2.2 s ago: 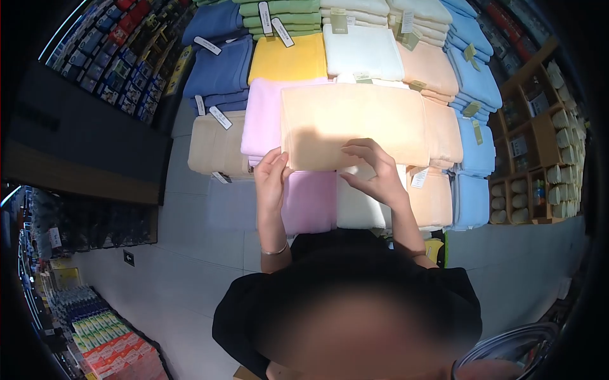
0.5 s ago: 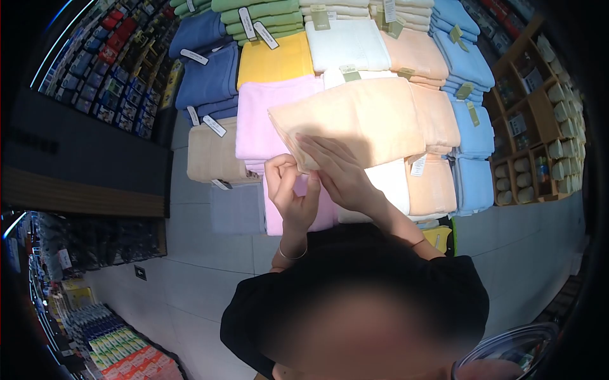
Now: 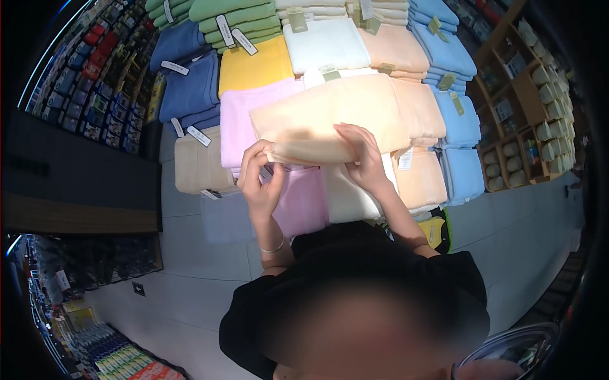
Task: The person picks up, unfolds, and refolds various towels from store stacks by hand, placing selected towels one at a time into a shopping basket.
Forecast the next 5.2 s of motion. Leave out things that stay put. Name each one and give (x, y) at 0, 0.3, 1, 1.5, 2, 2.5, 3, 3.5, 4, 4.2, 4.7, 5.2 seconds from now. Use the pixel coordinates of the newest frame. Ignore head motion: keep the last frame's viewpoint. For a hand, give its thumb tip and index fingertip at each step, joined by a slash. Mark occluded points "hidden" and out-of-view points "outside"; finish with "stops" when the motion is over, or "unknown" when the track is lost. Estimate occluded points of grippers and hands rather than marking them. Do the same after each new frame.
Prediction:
peach towel: (330, 119) (328, 117) (341, 194) (328, 127) (326, 129) (327, 135) (329, 138) (329, 140) (330, 141) (330, 143) (415, 168) (487, 216)
left hand: (277, 158)/(272, 155) (263, 142)/(259, 136) (207, 183)/(206, 177) (255, 104)/(252, 114) (271, 154)/(262, 146) (267, 161)/(268, 169) (263, 166)/(274, 158) (262, 169)/(273, 161) (265, 172)/(272, 164) (263, 173)/(271, 165) (354, 235)/(367, 211) (368, 209)/(377, 197)
right hand: (347, 151)/(345, 132) (391, 150)/(392, 153) (470, 147)/(458, 142) (381, 86)/(388, 86) (395, 117)/(393, 120) (398, 115)/(396, 122) (399, 132)/(394, 124) (402, 130)/(398, 124) (406, 130)/(400, 127) (407, 131)/(402, 128) (511, 176)/(500, 158) (503, 231)/(500, 230)

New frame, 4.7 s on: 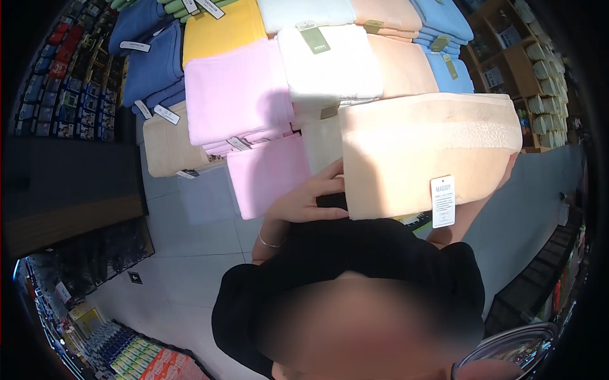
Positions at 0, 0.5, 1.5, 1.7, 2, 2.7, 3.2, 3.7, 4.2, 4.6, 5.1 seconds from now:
peach towel: (428, 152) (485, 190) (410, 218) (410, 218) (410, 218) (410, 218) (410, 218) (410, 218) (410, 218) hidden hidden
white towel: hidden hidden hidden hidden hidden outside outside (345, 159) (268, 130) (298, 105) (292, 70)
left hand: (345, 215)/(359, 187) (358, 181)/(367, 167) (361, 175)/(371, 166) (360, 174)/(368, 163) (364, 171)/(370, 160) (340, 153)/(361, 149) (331, 132)/(357, 129) (307, 159)/(327, 153) (261, 177)/(273, 149) (180, 138)/(193, 116) (205, 105)/(211, 93)
right hand: (513, 153)/(502, 131) (497, 202)/(494, 201) (439, 221)/(445, 220) (448, 206)/(453, 207) (471, 148)/(478, 144) outside outside (387, 114)/(381, 105) (279, 177)/(286, 126) (423, 83)/(415, 67) (387, 63)/(390, 58)

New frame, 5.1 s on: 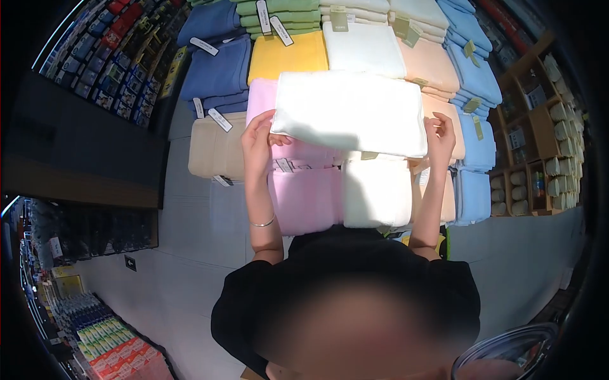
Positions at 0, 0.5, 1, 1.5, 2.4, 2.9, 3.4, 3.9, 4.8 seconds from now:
white towel: (349, 112) (358, 109) (357, 112) (352, 125) (336, 122) (350, 168) (342, 150) (341, 152) (352, 273)
left hand: (269, 123)/(276, 114) (303, 114)/(297, 106) (314, 142)/(307, 134) (335, 149)/(323, 134) (267, 124)/(253, 125) (258, 121)/(251, 123) (271, 123)/(268, 123) (276, 128)/(270, 126) (176, 247)/(156, 216)
right hand: (426, 120)/(429, 116) (315, 120)/(318, 102) (345, 118)/(349, 111) (345, 138)/(350, 133) (401, 143)/(404, 134) (428, 138)/(433, 128) (411, 139)/(416, 131) (415, 143)/(419, 138) (507, 257)/(527, 251)

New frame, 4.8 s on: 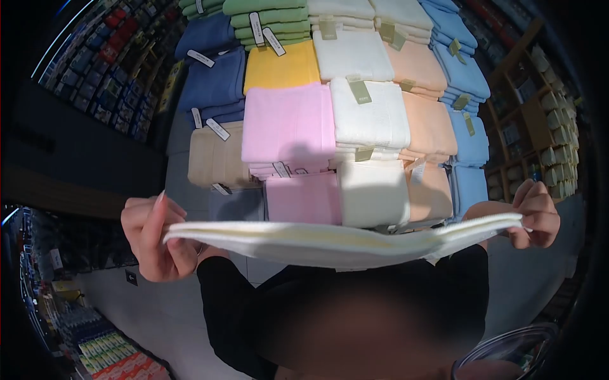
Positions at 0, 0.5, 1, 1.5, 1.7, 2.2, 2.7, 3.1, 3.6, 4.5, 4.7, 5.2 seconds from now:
white towel: (347, 242) (344, 30) (322, 72) outside (341, 11) (338, 132) (336, 131) (334, 115) (332, 114) (333, 108) (348, 118) (436, 210)

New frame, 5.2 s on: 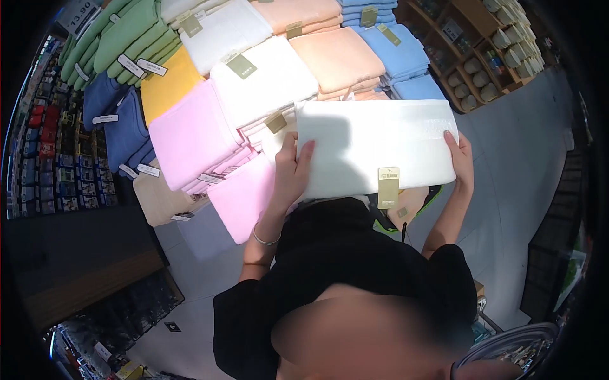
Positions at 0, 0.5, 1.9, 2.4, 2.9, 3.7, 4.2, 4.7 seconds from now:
white towel: (375, 147) (446, 168) (403, 175) stops
light blue towel: outside outside outside outside outside outside outside (290, 140)
left hand: (311, 143)/(310, 140) (331, 146)/(332, 142) (329, 148)/(330, 145) (316, 148)/(321, 144) (316, 148)/(321, 145) (316, 148)/(322, 144) (315, 145)/(320, 141) (250, 167)/(278, 144)
right hand: (447, 132)/(439, 131) (463, 165)/(461, 168) (470, 117)/(471, 114) (230, 32)/(231, 16) (229, 48)/(222, 34) outside outside (304, 92)/(307, 78)

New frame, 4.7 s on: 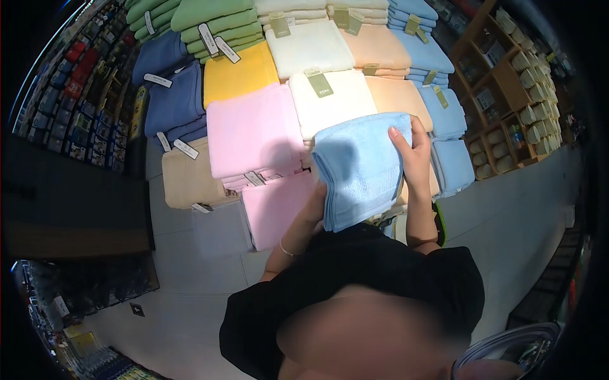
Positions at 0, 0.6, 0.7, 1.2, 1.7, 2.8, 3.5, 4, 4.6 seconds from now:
light blue towel: (362, 166) (324, 141) (320, 145) (319, 150) (308, 135) (315, 147) (293, 173) (297, 177) (310, 145)
left hand: (320, 179)/(343, 166) (310, 192)/(305, 168) (289, 193)/(288, 176) (224, 172)/(233, 168) (238, 163)/(233, 160) (244, 195)/(230, 178) (231, 157)/(219, 157) (229, 172)/(218, 164) (249, 143)/(240, 136)
right hand: (391, 130)/(392, 119) (332, 197)/(330, 156) (357, 170)/(352, 149) (404, 113)/(395, 108) (382, 112)/(380, 114) (412, 143)/(409, 125) (360, 159)/(361, 145) (350, 164)/(355, 153) (376, 110)/(374, 95)

